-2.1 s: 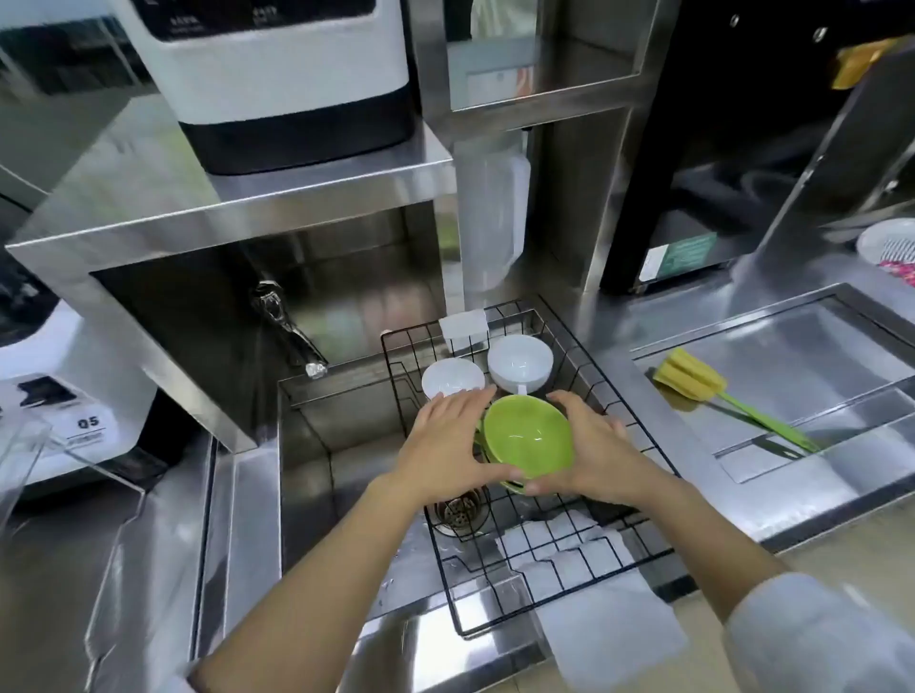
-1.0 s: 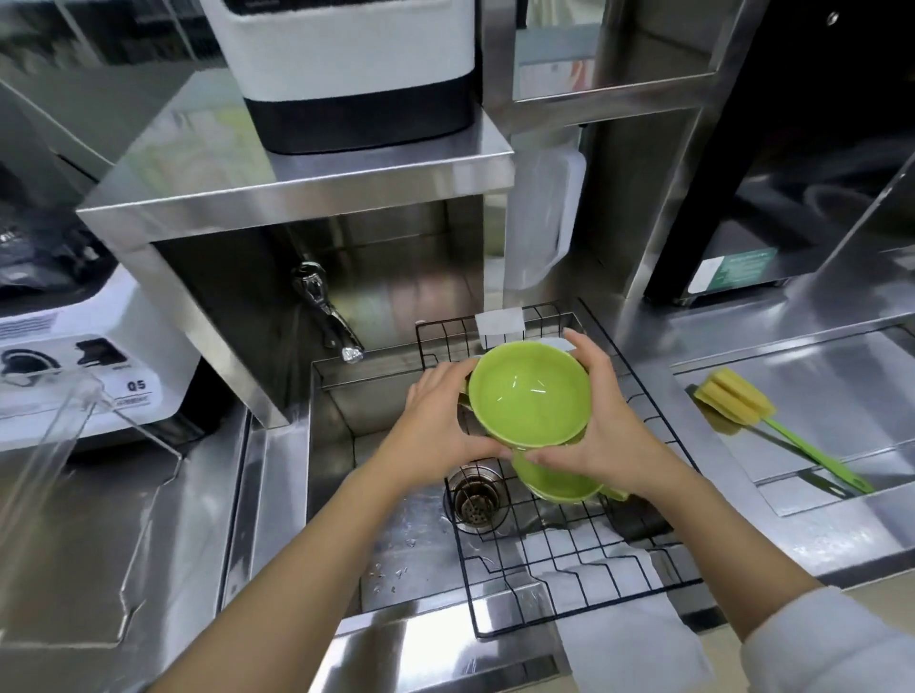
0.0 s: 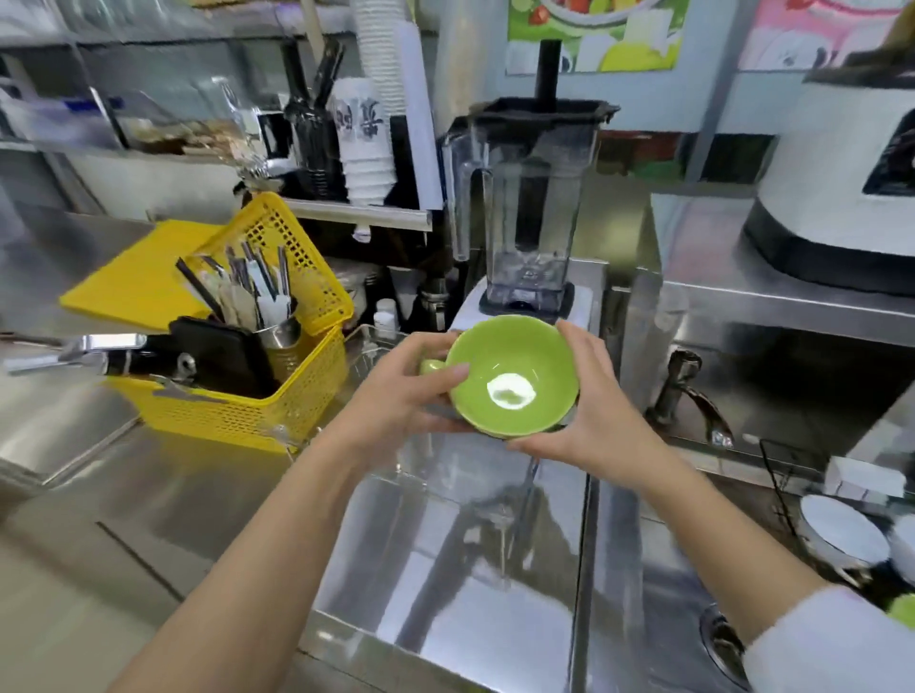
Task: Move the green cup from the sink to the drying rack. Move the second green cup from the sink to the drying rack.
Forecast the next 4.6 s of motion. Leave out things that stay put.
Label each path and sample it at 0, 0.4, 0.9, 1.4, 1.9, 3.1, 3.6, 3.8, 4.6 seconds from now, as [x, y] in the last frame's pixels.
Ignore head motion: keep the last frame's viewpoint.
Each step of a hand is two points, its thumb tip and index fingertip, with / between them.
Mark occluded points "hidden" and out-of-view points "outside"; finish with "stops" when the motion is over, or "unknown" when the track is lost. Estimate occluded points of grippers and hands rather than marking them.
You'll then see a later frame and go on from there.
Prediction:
green cup: [512, 376] [423, 378] [404, 363] [401, 385] [393, 368] stops
green cup: [904, 612] [904, 612] [904, 612] [904, 612] [904, 612] [904, 612] outside outside outside
left hand: [476, 373]/[472, 352] [380, 387]/[385, 353] [356, 307]/[394, 349] [412, 412]/[382, 355] [399, 396]/[389, 342] [791, 488]/[776, 408] outside/[909, 575] outside/[889, 598] outside
right hand: [504, 447]/[545, 323] [426, 385]/[430, 369] [452, 390]/[431, 331] [438, 421]/[396, 348] [394, 388]/[397, 334] [768, 473]/[824, 409] outside outside outside

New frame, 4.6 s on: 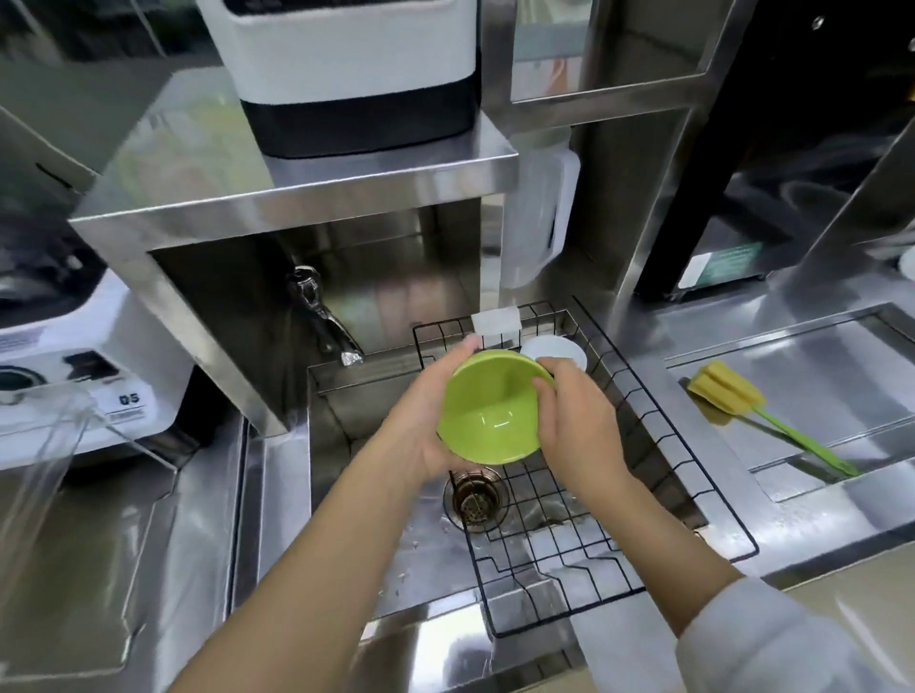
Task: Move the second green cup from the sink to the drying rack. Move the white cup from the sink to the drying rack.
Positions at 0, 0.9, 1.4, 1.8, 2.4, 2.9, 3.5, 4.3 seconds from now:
green cup: [495, 407] outside outside outside outside outside stops
left hand: [473, 336]/[505, 372] outside/[7, 423] outside outside outside [300, 422]/[288, 354] [496, 376]/[472, 358] [510, 330]/[446, 346]
right hand: [537, 375]/[535, 363] [97, 383]/[69, 425] outside outside outside/[11, 362] [312, 411]/[338, 334] [488, 426]/[500, 390] [479, 398]/[484, 344]

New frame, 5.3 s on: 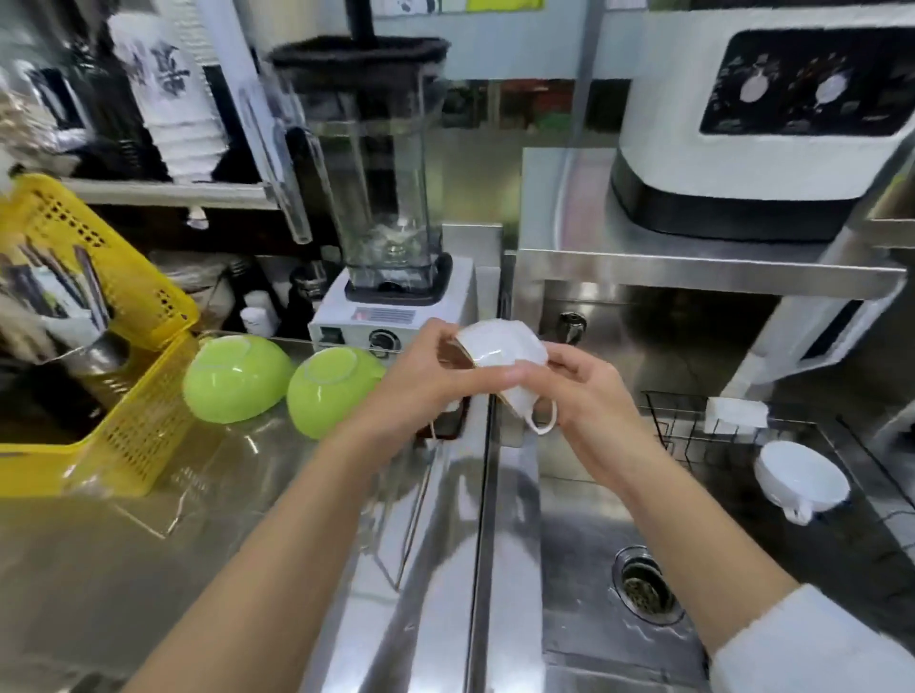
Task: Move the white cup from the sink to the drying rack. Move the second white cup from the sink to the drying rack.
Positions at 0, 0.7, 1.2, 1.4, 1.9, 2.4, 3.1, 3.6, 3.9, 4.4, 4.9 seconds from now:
white cup with gold handle: [502, 359] [200, 436] [174, 450] [171, 447] [164, 456] stops
plain white cup: [801, 479] [801, 479] [801, 479] [801, 479] [801, 479] [801, 479] [789, 472] [761, 474] [768, 487] [704, 456] [481, 388]
left hand: [523, 381]/[484, 345] [195, 485]/[188, 388] [171, 488]/[164, 406] [160, 489]/[166, 401] [123, 420]/[119, 328] [555, 440]/[546, 364] [824, 489]/[787, 451] [773, 487]/[758, 470] [770, 495]/[759, 468] [749, 386]/[726, 425] [491, 366]/[462, 372]
right hand: [508, 373]/[508, 353] [168, 480]/[198, 400] [123, 494]/[172, 410] [119, 491]/[179, 409] [152, 454]/[211, 367] [508, 429]/[541, 360] [805, 489]/[832, 486] [822, 478]/[817, 483] [848, 467]/[799, 480] [755, 425]/[746, 441] [493, 397]/[502, 378]

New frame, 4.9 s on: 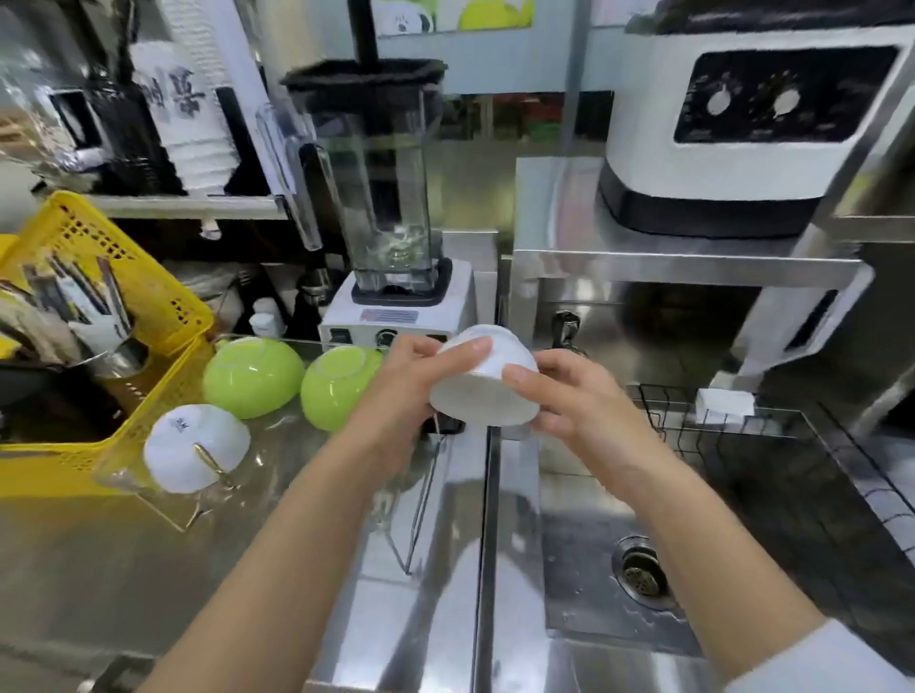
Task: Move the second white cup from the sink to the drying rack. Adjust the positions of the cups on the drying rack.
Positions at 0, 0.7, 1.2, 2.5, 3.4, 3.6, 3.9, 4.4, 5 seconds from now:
plain white cup: [483, 376] [292, 463] [296, 471] [214, 458] [214, 458] [214, 458] [214, 458] [214, 458] [277, 454]
left hand: [492, 352]/[465, 362] [321, 502]/[337, 408] [319, 506]/[330, 430] [167, 389]/[172, 357] [178, 471]/[207, 401] [165, 470]/[197, 401] [163, 470]/[192, 403] [156, 381]/[174, 346] [322, 463]/[341, 389]
right hand: [494, 378]/[502, 366] [317, 511]/[332, 415] [331, 509]/[335, 425] [220, 414]/[234, 399] [206, 460]/[211, 419] [219, 449]/[208, 412] [212, 446]/[202, 410] [223, 408]/[236, 369] [346, 382]/[338, 383]

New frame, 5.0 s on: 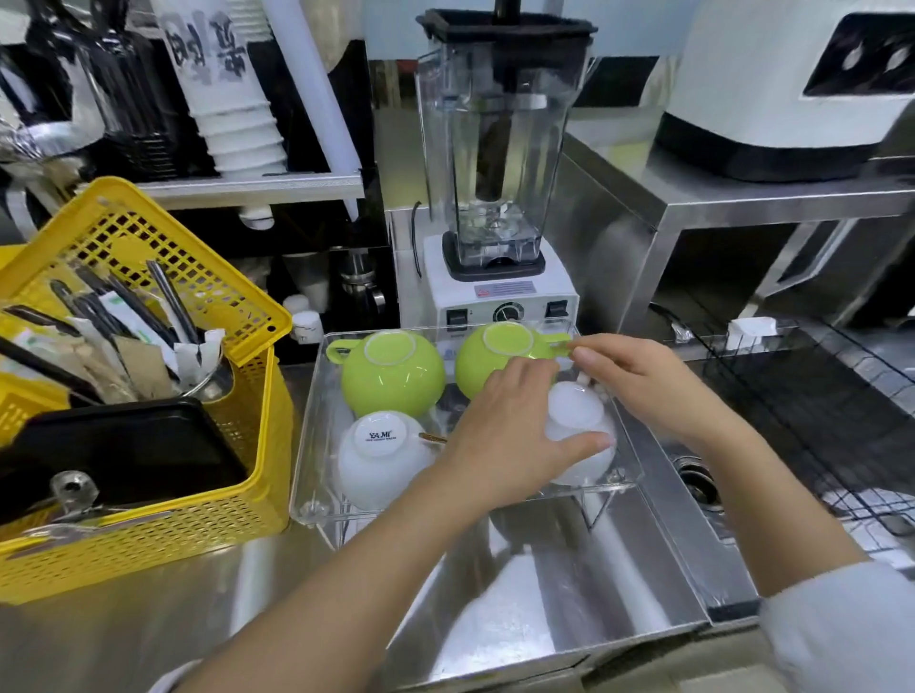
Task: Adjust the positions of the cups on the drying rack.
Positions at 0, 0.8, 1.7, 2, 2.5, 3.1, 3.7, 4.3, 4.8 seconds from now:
plain white cup: [576, 430] [561, 438] [551, 442] stops
left hand: [606, 431]/[564, 360] [569, 471]/[563, 384] [507, 365]/[491, 315] [516, 374]/[481, 310] [517, 384]/[499, 335] [511, 370]/[489, 301] [421, 386]/[344, 350] [418, 400]/[378, 349] [408, 394]/[382, 339]
right hand: [572, 352]/[552, 356] [583, 424]/[579, 403] [599, 370]/[591, 356] [575, 335]/[566, 330] [558, 344]/[551, 339] [559, 342]/[557, 327] [439, 349]/[424, 312] [420, 403]/[386, 328] [425, 405]/[376, 321]

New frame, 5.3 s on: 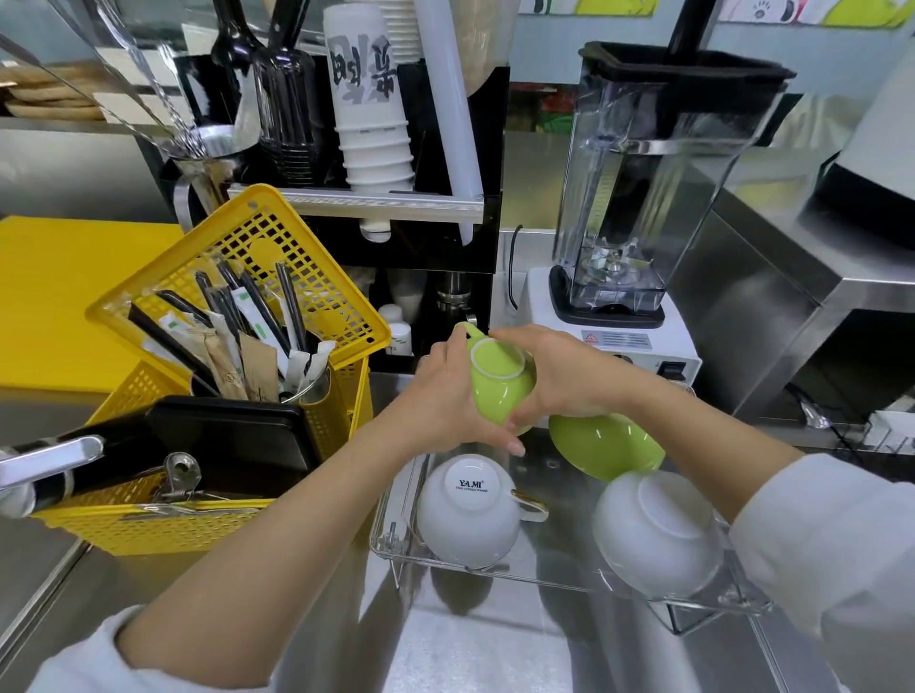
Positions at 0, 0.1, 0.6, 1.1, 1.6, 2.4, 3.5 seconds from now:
green cup: [499, 379] [501, 375] [490, 366] [478, 376] [471, 371] [489, 397] [523, 416]
left hand: [536, 456]/[478, 339] [534, 452]/[479, 330] [481, 433]/[480, 315] [474, 449]/[486, 325] [453, 411]/[462, 325] [482, 453]/[488, 354] [500, 439]/[508, 372]
right hand: [505, 430]/[488, 345] [506, 430]/[489, 338] [527, 319]/[480, 296] [505, 324]/[477, 309] [543, 346]/[531, 334] [519, 412]/[525, 400] [535, 388]/[535, 372]

